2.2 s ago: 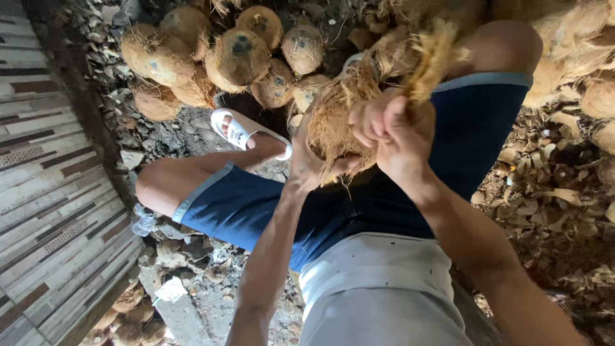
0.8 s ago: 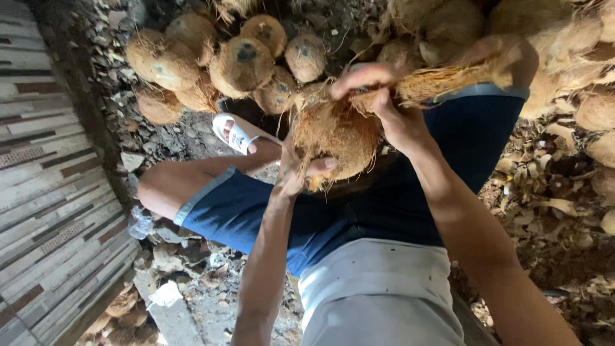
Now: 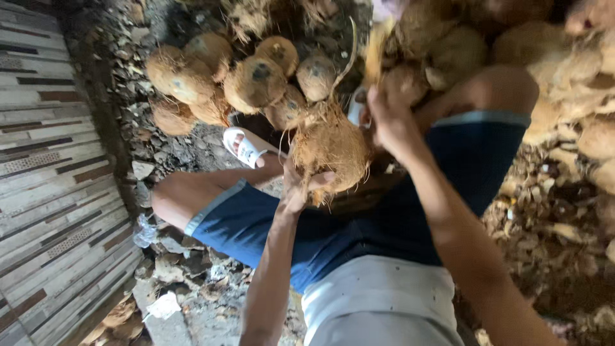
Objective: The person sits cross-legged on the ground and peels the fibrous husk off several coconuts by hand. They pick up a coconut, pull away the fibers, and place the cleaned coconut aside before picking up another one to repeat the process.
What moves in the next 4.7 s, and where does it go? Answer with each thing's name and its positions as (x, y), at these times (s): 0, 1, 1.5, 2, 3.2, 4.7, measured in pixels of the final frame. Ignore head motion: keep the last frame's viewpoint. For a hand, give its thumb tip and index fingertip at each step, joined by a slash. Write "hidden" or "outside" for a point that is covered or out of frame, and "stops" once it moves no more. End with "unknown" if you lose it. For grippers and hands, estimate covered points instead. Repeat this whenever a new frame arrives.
brown coconut with pointed fiber tuft: (330, 152) (304, 125) (347, 193) (337, 192) (307, 97) (299, 87)
strip of coconut husk fibers: (376, 56) (315, 11) outside outside stops
left hand: (339, 180)/(308, 133) (318, 140)/(290, 128) (291, 181)/(293, 183) (294, 183)/(294, 187) (308, 121)/(310, 121) (281, 154)/(277, 142)
right hand: (373, 86)/(361, 106) (316, 37)/(317, 13) outside outside (305, 116)/(326, 88) (371, 162)/(362, 140)

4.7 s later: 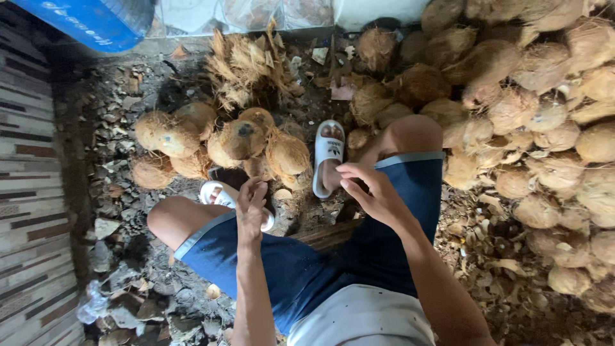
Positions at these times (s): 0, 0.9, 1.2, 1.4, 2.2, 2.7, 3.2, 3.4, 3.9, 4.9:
hairy brown coconut with dark patch: (376, 48) (376, 48) (376, 48) (376, 48) (373, 43) (368, 48) (371, 47) (376, 40) outside (342, 173)
left hand: (267, 187)/(261, 181) (288, 136)/(282, 134) (310, 97)/(304, 97) (327, 77)/(320, 80) (363, 55)/(351, 59) (389, 49)/(374, 44) (367, 36)/(363, 45) (362, 32)/(360, 21) outside (327, 155)/(313, 152)
right hand: (345, 182)/(336, 167) (363, 90)/(361, 82) (349, 94)/(346, 84) (352, 70)/(364, 59) (361, 52)/(381, 30) (370, 55)/(383, 39) (363, 67)/(384, 41) (369, 55)/(394, 41) outside (368, 150)/(346, 159)

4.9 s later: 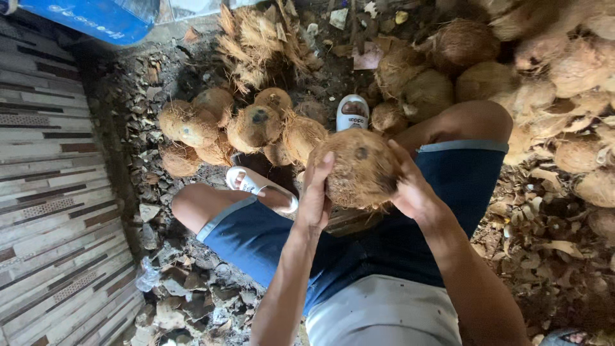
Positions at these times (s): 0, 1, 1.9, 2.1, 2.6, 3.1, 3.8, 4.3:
hairy brown coconut with dark patch: (357, 168) (354, 199) (350, 196) (344, 192) (343, 190) (353, 190) (352, 201) (353, 201)
left hand: (335, 154)/(326, 143) (323, 178)/(342, 181) (326, 178)/(329, 174) (314, 180)/(323, 178) (318, 177)/(327, 176) (329, 176)/(338, 177) (332, 181)/(332, 176) (338, 179)/(339, 178)
right hand: (387, 139)/(363, 150) (367, 178)/(364, 157) (381, 187)/(366, 147) (387, 208)/(370, 167) (360, 214)/(354, 195) (391, 179)/(378, 187) (373, 215)/(348, 187) (355, 184)/(354, 190)

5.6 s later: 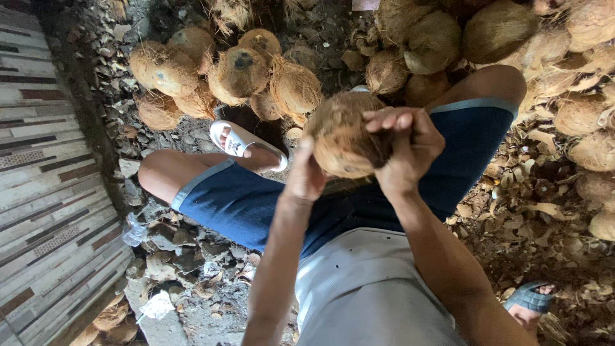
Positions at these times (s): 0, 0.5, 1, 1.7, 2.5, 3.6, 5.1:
hairy brown coconut with dark patch: (349, 135) (340, 147) (347, 145) (338, 153) (334, 144) (330, 130) (342, 129)
left hand: (303, 125)/(333, 118) (313, 128)/(322, 119) (322, 126)/(332, 119) (322, 130)/(334, 123) (309, 125)/(330, 121) (306, 131)/(306, 116) (318, 124)/(327, 116)
right hand: (403, 119)/(383, 139) (367, 201)/(351, 163) (392, 124)/(373, 143) (356, 194)/(346, 187) (347, 158)/(340, 149) (379, 119)/(362, 138) (401, 124)/(378, 132)

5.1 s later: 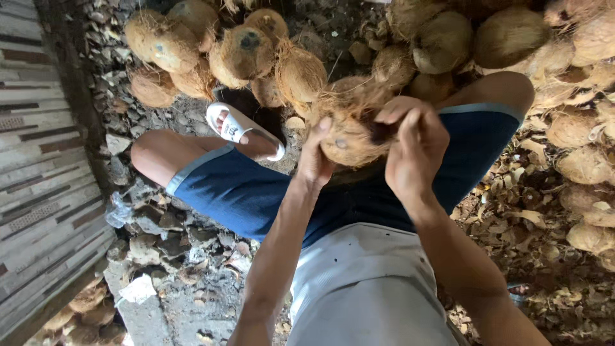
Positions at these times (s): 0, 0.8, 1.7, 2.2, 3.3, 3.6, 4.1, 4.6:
hairy brown coconut with dark patch: (352, 123) (331, 130) (336, 141) (350, 148) (345, 136) (352, 139) (360, 132) (353, 140)
left hand: (328, 116)/(333, 109) (307, 129)/(296, 119) (317, 133)/(302, 111) (319, 138)/(339, 127) (331, 118)/(320, 110) (333, 132)/(320, 118) (310, 131)/(344, 120) (314, 126)/(340, 120)
right hand: (418, 120)/(392, 128) (353, 153)/(386, 161) (356, 161)/(383, 182) (375, 167)/(392, 193) (379, 150)/(357, 159) (403, 130)/(374, 158) (412, 141)/(380, 159) (365, 188)/(352, 174)

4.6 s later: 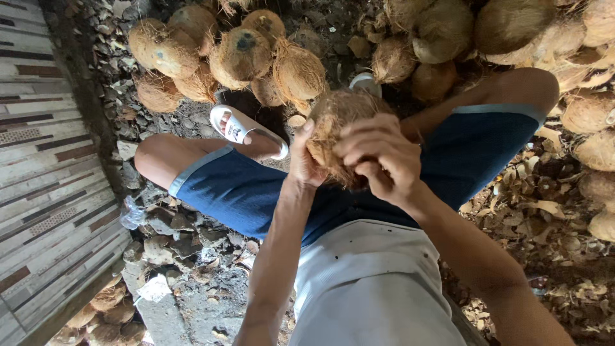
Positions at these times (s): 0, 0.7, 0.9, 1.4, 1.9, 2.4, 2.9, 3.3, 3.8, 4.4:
hairy brown coconut with dark patch: (347, 133) (339, 122) (342, 128) (347, 152) (343, 143) (346, 135) (342, 133) (338, 131) (348, 144) (346, 145)
left hand: (309, 120)/(337, 113) (301, 117)/(325, 101) (303, 113)/(319, 93) (338, 139)/(350, 105) (335, 111)/(333, 91) (314, 120)/(326, 105) (313, 143)/(332, 112) (302, 132)/(328, 105) (324, 122)/(342, 121) (321, 117)/(339, 116)
right hand: (356, 180)/(344, 166) (368, 120)/(350, 129) (367, 135)/(350, 137) (363, 197)/(345, 172) (372, 131)/(362, 142) (368, 174)/(361, 144) (392, 143)/(368, 144) (381, 147)/(363, 142) (381, 153)/(368, 169) (376, 174)/(361, 185)

